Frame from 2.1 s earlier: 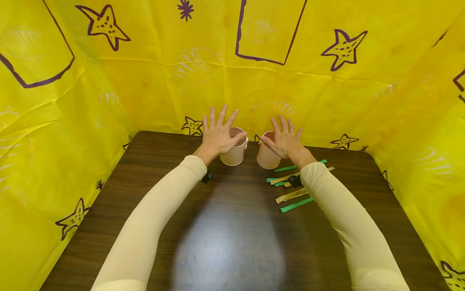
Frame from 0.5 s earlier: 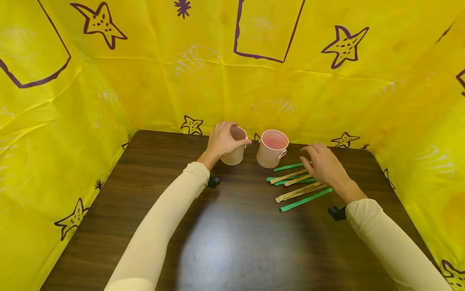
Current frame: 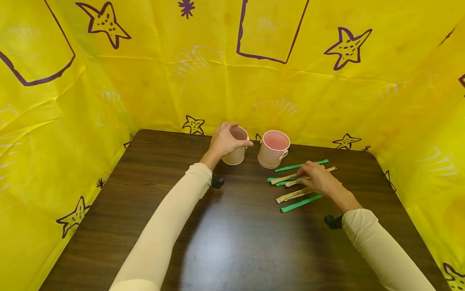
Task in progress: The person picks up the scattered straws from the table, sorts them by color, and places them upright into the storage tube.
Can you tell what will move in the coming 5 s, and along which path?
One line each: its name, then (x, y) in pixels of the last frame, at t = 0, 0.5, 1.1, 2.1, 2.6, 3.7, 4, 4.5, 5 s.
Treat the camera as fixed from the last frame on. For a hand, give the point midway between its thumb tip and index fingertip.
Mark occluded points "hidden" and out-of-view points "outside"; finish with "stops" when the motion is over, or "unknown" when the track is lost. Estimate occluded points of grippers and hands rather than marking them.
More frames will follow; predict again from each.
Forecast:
brown paper-wrapped straw: (311, 176) (312, 176) (305, 170) (287, 117) (257, 117) (249, 136) stops
right hand: (297, 179) (296, 183) (295, 171) (292, 108) (261, 108) (265, 117) (276, 125) (282, 168) (288, 174)

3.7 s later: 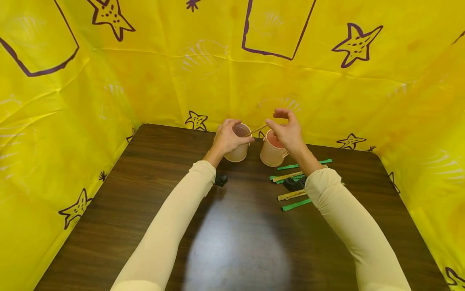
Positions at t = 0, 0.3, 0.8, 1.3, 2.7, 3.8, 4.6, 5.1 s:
brown paper-wrapped straw: (297, 174) (297, 174) (297, 174) (299, 173) (293, 170) (286, 104) (260, 115) (254, 130)
right hand: (269, 115) (280, 123) (285, 166) (291, 173) (283, 169) (284, 98) (256, 112) (260, 110)

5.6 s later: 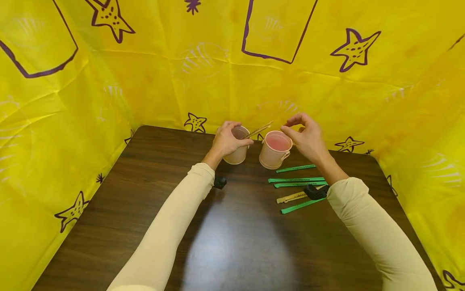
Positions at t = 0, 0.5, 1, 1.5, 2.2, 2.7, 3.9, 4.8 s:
brown paper-wrapped straw: (301, 193) (301, 193) (301, 193) (307, 194) (306, 189) (296, 163) (270, 118) (253, 130)
right hand: (282, 125) (289, 160) (291, 188) (291, 199) (289, 195) (289, 161) (272, 111) (258, 120)

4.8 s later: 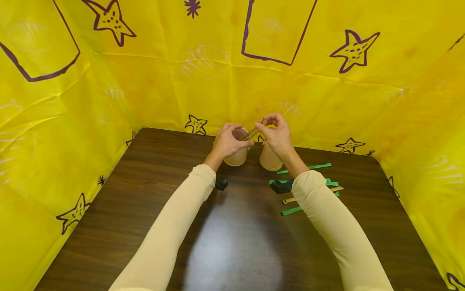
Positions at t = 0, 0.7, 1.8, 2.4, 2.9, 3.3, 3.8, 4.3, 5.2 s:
brown paper-wrapped straw: (313, 195) (313, 195) (312, 194) (312, 194) (306, 182) (297, 164) (289, 121) (263, 121) (255, 132)
right hand: (258, 121) (282, 140) (290, 200) (289, 202) (285, 180) (288, 152) (308, 110) (277, 107) (276, 118)

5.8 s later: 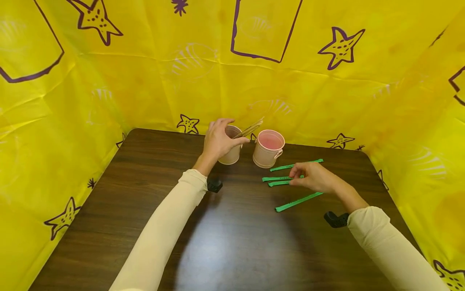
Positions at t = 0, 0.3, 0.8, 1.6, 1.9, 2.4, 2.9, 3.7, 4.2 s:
green paper-wrapped straw: (304, 200) (304, 200) (305, 200) (305, 200) (306, 200) (304, 196) (318, 168) (301, 123) (284, 135)
left hand: (240, 129) (255, 132) (288, 148) (278, 136) stops
right hand: (289, 181) (292, 201) (292, 208) (292, 208) (293, 208) (291, 203) (305, 157) (307, 115) (285, 126)

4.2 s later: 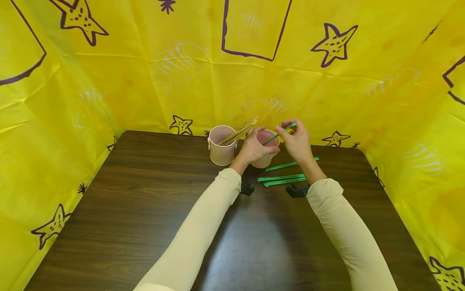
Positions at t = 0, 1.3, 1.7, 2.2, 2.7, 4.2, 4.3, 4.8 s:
green paper-wrapped straw: (288, 177) (288, 177) (288, 182) (291, 184) (296, 174) (291, 130) (286, 139) (284, 140)
right hand: (278, 126) (286, 176) (281, 184) (282, 187) (284, 176) (292, 127) (291, 127) (310, 130)

